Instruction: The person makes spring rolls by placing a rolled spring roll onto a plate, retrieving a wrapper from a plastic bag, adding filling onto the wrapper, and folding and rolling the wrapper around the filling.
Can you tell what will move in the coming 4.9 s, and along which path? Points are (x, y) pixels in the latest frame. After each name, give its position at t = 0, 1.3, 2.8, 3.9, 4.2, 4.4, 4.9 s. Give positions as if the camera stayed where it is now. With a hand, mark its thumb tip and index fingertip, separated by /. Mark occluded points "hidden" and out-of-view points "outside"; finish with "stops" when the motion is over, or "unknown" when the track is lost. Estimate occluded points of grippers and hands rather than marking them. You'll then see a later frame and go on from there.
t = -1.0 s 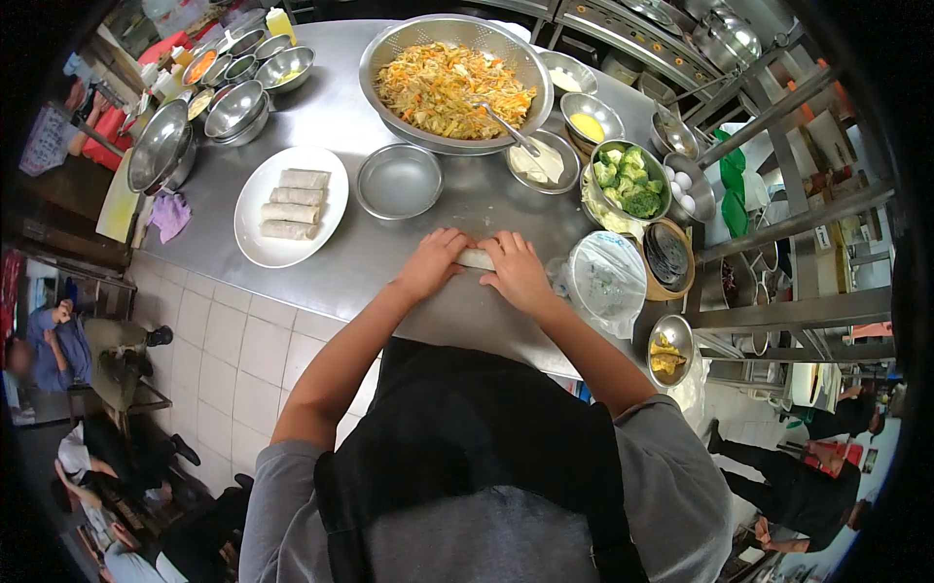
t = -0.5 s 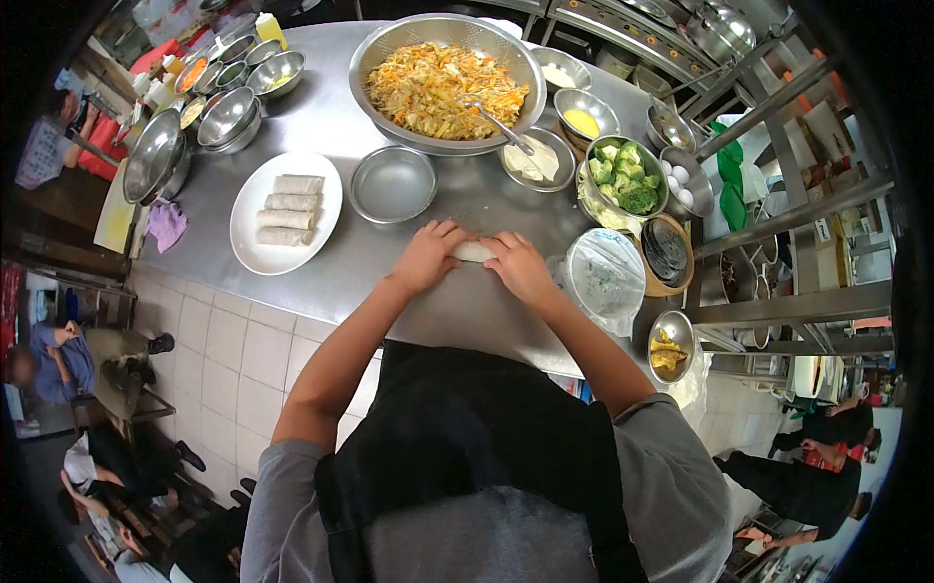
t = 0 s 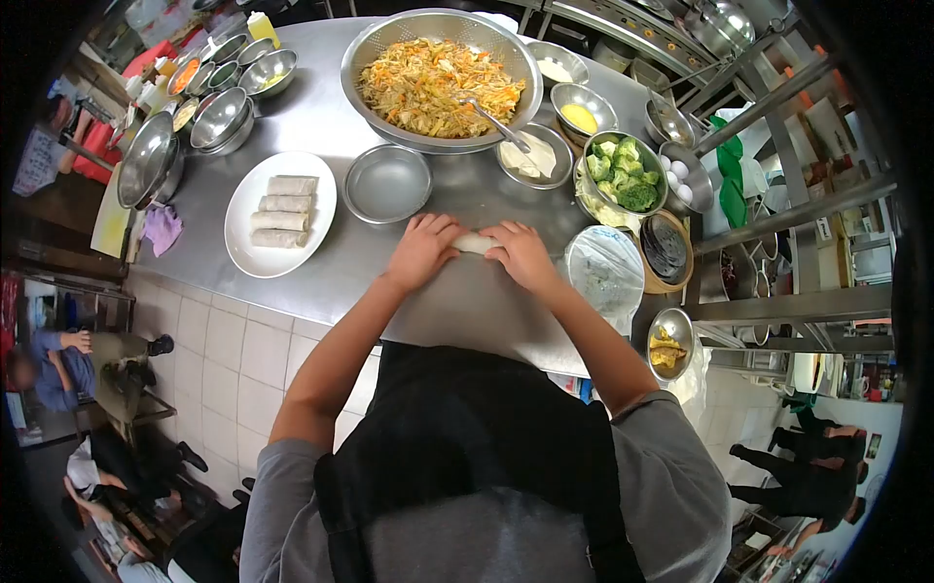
rolled spring roll: (471, 243) (471, 237) (293, 168) stops
thin white spring roll wrapper: hidden hidden hidden hidden hidden (671, 384) (692, 391)
left hand: (457, 253)/(466, 229) (442, 251)/(449, 217) (213, 310)/(214, 292) (437, 319)/(452, 315) (544, 366)/(555, 364) (571, 378)/(580, 375) (572, 374)/(580, 372)
right hand: (488, 255)/(484, 235) (489, 254)/(487, 221) (287, 170)/(290, 158) (621, 380)/(622, 365) (680, 413)/(682, 407) (679, 401)/(682, 392) (711, 396)/(709, 396)

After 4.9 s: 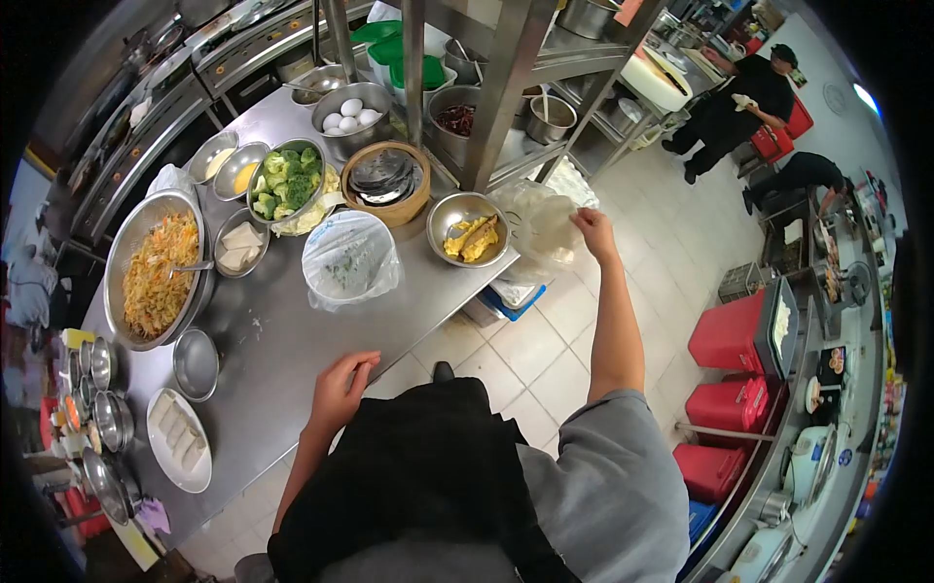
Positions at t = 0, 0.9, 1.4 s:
thin white spring roll wrapper: (552, 229) (253, 426) (236, 438)
left hand: (367, 364)/(374, 356) (228, 417)/(239, 412) (228, 434)/(225, 423)
right hand: (572, 213)/(572, 213) (228, 396)/(225, 375) (225, 427)/(214, 412)

